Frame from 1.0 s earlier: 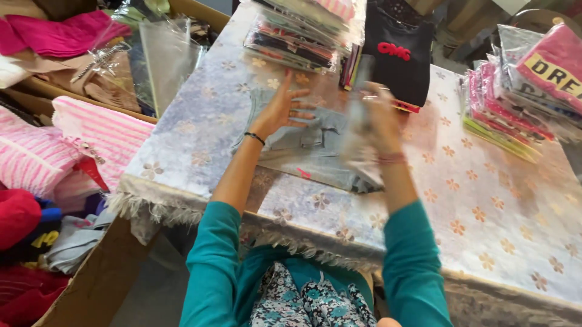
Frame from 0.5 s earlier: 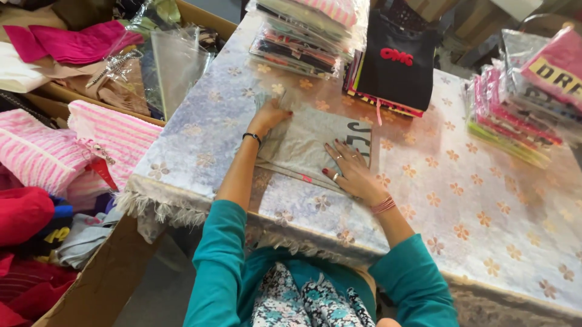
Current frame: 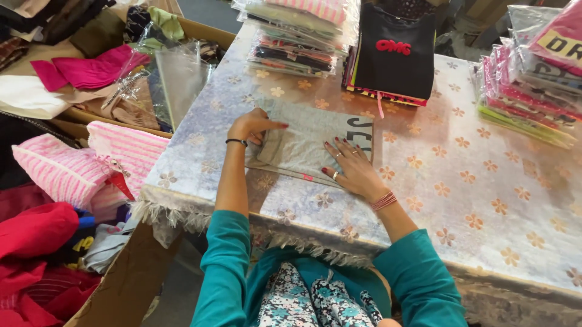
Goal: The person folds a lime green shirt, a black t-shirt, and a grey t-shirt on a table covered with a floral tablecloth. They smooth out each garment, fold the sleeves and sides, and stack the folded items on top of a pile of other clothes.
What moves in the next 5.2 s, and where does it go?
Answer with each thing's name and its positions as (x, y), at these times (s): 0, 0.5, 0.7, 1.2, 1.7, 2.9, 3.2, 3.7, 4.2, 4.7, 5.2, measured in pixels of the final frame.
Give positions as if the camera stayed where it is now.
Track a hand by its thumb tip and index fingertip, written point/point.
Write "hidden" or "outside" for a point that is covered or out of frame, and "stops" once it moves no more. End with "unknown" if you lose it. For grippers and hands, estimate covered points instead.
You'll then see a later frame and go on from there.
grey printed t-shirt: (311, 144) (311, 141) (312, 142) (313, 141) (310, 140) (315, 142) (317, 141) (314, 144) (339, 154) (375, 147) (377, 148)
left hand: (286, 126)/(265, 127) (283, 115)/(259, 103) (280, 105)/(261, 102) (277, 101)/(269, 101) (266, 112)/(255, 103) (279, 104)/(269, 90) (260, 92)/(244, 84) (241, 114)/(251, 98) (266, 88)/(276, 77) (327, 105)/(326, 106) (352, 128)/(351, 104)
right hand: (325, 170)/(327, 144) (323, 170)/(323, 146) (323, 170)/(323, 147) (322, 169)/(322, 147) (320, 170)/(319, 149) (274, 186)/(272, 163) (277, 169)/(273, 156) (293, 149)/(287, 141) (419, 125)/(424, 117) (430, 130)/(419, 126) (403, 139)/(411, 118)

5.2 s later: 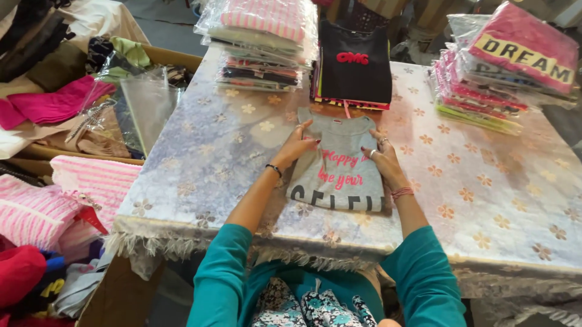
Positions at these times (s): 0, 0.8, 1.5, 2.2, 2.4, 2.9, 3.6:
grey printed t-shirt: (338, 163) (375, 49) (349, 56) (363, 64) stops
left hand: (316, 145)/(313, 120) (345, 40)/outside (333, 84)/(323, 62) (309, 136)/(307, 122) (265, 148)/(264, 136) outside outside
right hand: (364, 150)/(370, 129) (424, 59)/(438, 21) (377, 91)/(379, 81) (398, 152)/(397, 143) (393, 163)/(396, 156) stops

